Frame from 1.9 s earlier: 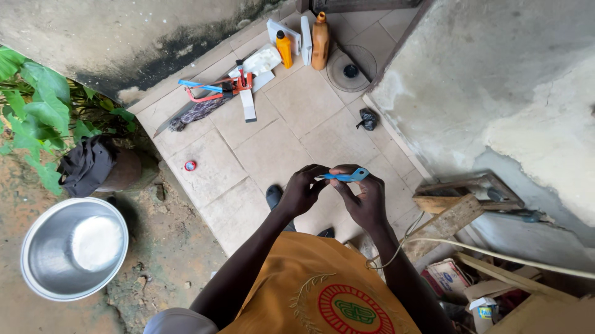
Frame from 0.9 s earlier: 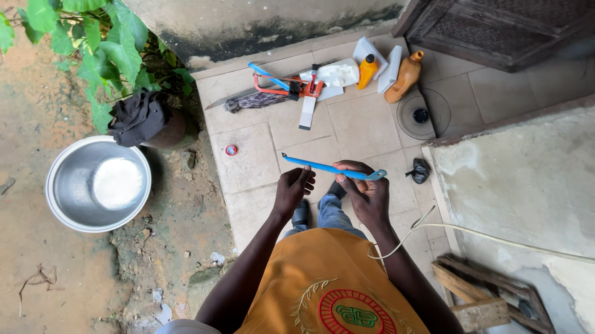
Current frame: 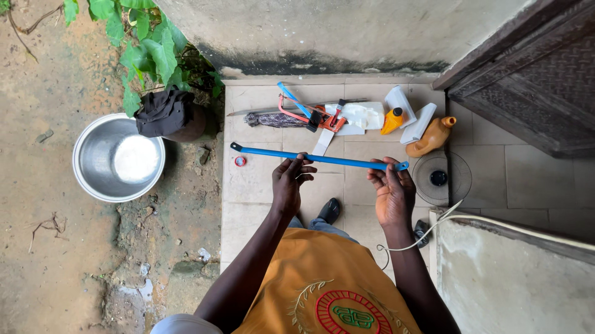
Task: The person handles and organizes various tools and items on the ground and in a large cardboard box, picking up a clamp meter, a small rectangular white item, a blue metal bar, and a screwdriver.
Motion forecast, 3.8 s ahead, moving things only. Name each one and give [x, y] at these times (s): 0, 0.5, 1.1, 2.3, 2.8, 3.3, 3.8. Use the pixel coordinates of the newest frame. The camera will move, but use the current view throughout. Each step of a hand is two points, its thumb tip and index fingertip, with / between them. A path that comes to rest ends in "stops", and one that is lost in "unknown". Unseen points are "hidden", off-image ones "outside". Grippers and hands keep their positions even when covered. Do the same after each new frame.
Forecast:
blue flat metal bar: [318, 159] [294, 126] [297, 80] [327, 103] [319, 103] [317, 95] [317, 95]
left hand: [299, 156]/[306, 157] [283, 115]/[288, 114] [285, 72]/[293, 74] [328, 114]/[330, 118] [321, 119]/[322, 122] [323, 123]/[323, 127] [327, 110]/[327, 114]
right hand: [391, 166]/[387, 159] [363, 141]/[359, 141] [358, 93]/[353, 101] [344, 118]/[342, 120] [336, 118]/[333, 120] [347, 124]/[346, 123] [346, 123]/[346, 124]

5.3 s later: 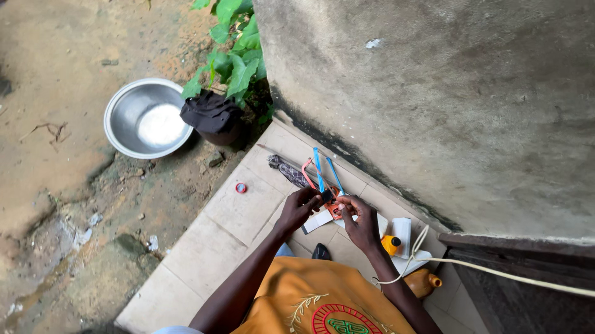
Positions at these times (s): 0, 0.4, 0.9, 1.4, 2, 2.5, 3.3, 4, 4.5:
left hand: [319, 196]/[320, 197] [302, 228]/[303, 228] [245, 283]/[249, 281] outside outside outside outside outside outside
right hand: [341, 206]/[338, 200] [322, 232]/[317, 226] [257, 286]/[252, 283] outside outside outside outside outside outside

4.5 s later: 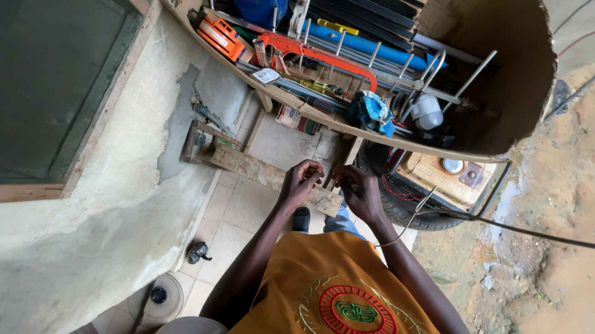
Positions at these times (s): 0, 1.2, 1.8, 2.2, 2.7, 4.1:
rusty orange hacksaw frame with grey metal handle: [302, 82] [302, 82] [302, 82] [302, 82] [310, 69] [304, 90]
left hand: [321, 170]/[322, 170] [371, 93]/[368, 89] [368, 88]/[365, 86] [367, 92]/[364, 90] [368, 94]/[366, 91] [331, 105]/[324, 94]
right hand: [342, 180]/[335, 171] [374, 86]/[384, 78] [369, 90]/[377, 83] [372, 96]/[373, 99] [369, 84]/[368, 83] [402, 104]/[403, 100]

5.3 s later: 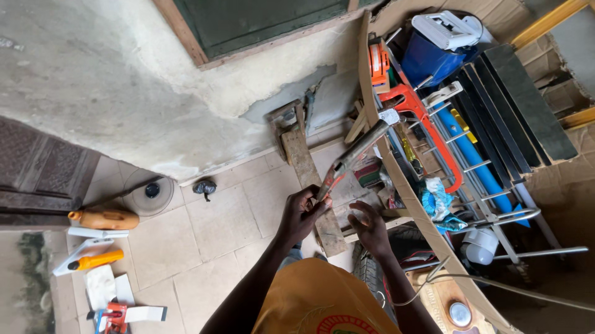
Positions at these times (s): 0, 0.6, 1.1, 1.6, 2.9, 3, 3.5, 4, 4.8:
rusty orange hacksaw frame with grey metal handle: [339, 172] [297, 233] [218, 294] outside outside outside outside outside outside
left hand: [328, 201]/[327, 200] [300, 255]/[301, 247] [229, 317]/[228, 298] outside outside outside outside outside outside
right hand: [350, 217]/[352, 206] [300, 241]/[294, 240] [223, 292]/[224, 297] outside outside outside outside outside outside

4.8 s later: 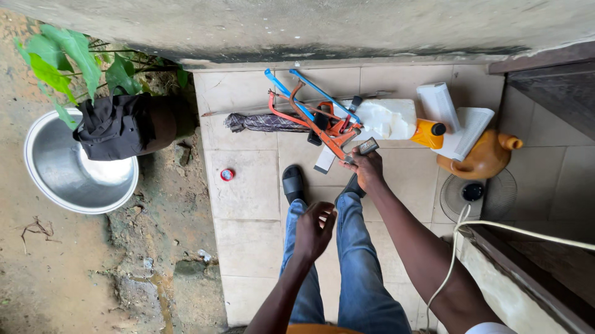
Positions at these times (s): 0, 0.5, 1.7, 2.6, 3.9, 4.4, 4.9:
rusty orange hacksaw frame with grey metal handle: [325, 135] [324, 120] [328, 111] stops
left hand: [334, 213]/[332, 206] [335, 185]/[334, 182] [352, 201]/[351, 196] [281, 288]/[283, 268] outside outside outside
right hand: [352, 151]/[355, 150] [344, 133]/[345, 130] [374, 170]/[369, 164] [333, 288]/[324, 270] outside outside outside

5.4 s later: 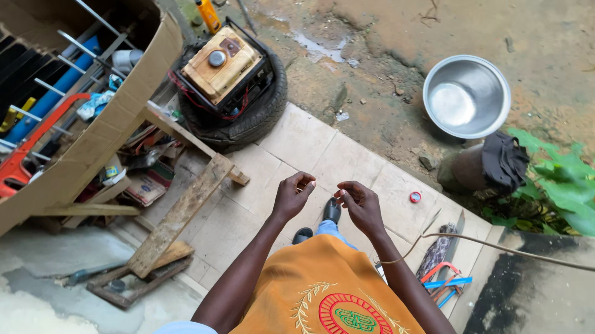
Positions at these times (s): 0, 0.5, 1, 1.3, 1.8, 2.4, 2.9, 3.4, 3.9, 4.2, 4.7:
left hand: [314, 182]/[313, 181] [318, 150]/[317, 150] [317, 136]/[315, 137] [297, 125]/[296, 125] [239, 97]/[239, 99] [186, 101]/[186, 103] [168, 91]/[168, 94] [133, 117]/[133, 119] [90, 138]/[91, 139] [71, 127]/[74, 129] [54, 106]/[52, 108]
right hand: [342, 190]/[338, 187] [339, 148]/[335, 147] [335, 126]/[331, 126] [313, 115]/[310, 116] [255, 91]/[254, 93] [197, 86]/[198, 90] [181, 75]/[172, 77] [142, 101]/[139, 105] [86, 115]/[81, 119] [63, 103]/[59, 106] [49, 97]/[41, 99]

